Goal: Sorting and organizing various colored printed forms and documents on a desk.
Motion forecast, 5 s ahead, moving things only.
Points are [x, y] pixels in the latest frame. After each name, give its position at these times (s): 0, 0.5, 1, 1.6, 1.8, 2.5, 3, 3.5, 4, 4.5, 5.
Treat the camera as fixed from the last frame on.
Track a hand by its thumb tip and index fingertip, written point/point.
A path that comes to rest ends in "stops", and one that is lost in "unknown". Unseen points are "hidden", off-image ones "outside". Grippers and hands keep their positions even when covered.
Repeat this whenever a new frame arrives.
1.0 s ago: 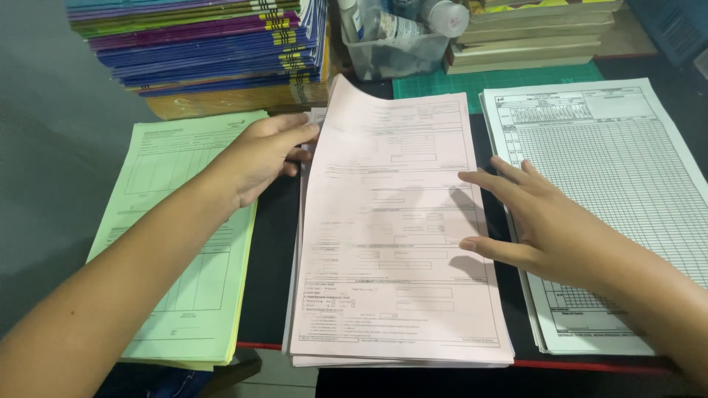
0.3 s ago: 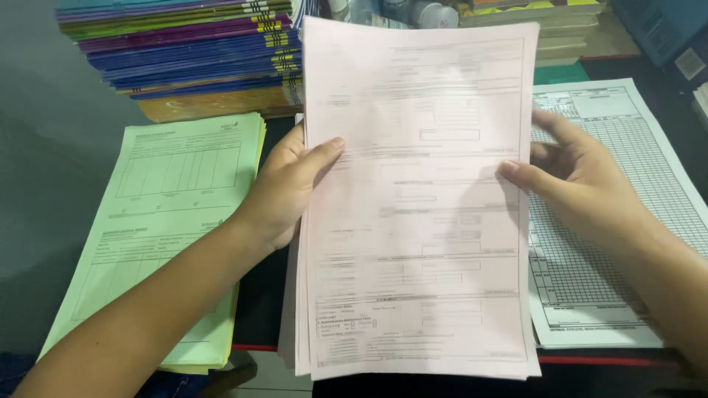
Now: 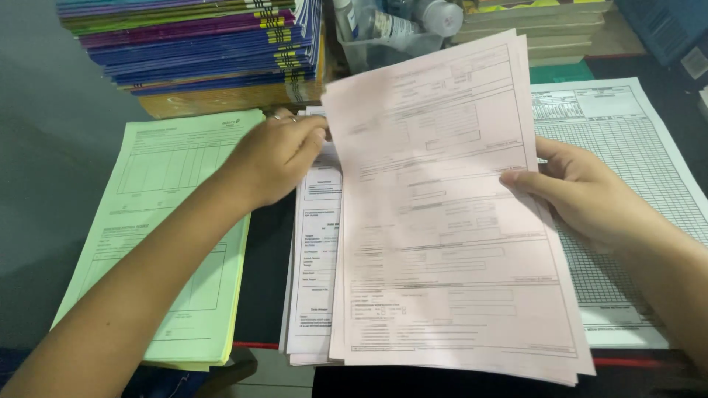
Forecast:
bunch of pink printed forms: [445, 210] [451, 213] [461, 206] [469, 208] [456, 206] [448, 207] [453, 213] [438, 221] [419, 224] [390, 217] [381, 214]
white forms with blue print: [321, 232] [321, 232] [321, 232] [331, 229] [320, 227] [315, 222] [320, 229] [315, 231] [306, 231] hidden hidden
left hand: [318, 136]/[320, 139] [320, 138]/[302, 106] [314, 159]/[303, 104] [302, 130]/[302, 110] [294, 124]/[292, 116] [292, 106]/[292, 101] [286, 122]/[296, 110] [293, 126]/[300, 110] [286, 134]/[289, 128] [285, 145]/[292, 133] [323, 277]/[282, 198]
right hand: [506, 177]/[482, 153] [511, 176]/[487, 158] [524, 172]/[499, 149] [523, 171]/[499, 149] [511, 170]/[491, 153] [502, 170]/[483, 155] [511, 175]/[485, 157] [506, 184]/[481, 136] [494, 199]/[485, 122] [500, 215]/[481, 129] [514, 256]/[486, 160]

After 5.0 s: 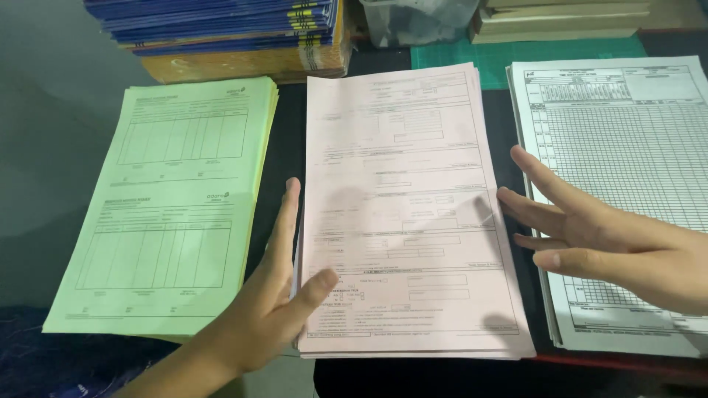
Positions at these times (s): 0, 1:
bunch of pink printed forms: [400, 205] [421, 206]
left hand: [334, 273]/[291, 181] [357, 287]/[326, 202]
right hand: [545, 257]/[519, 147] [578, 369]/[537, 245]

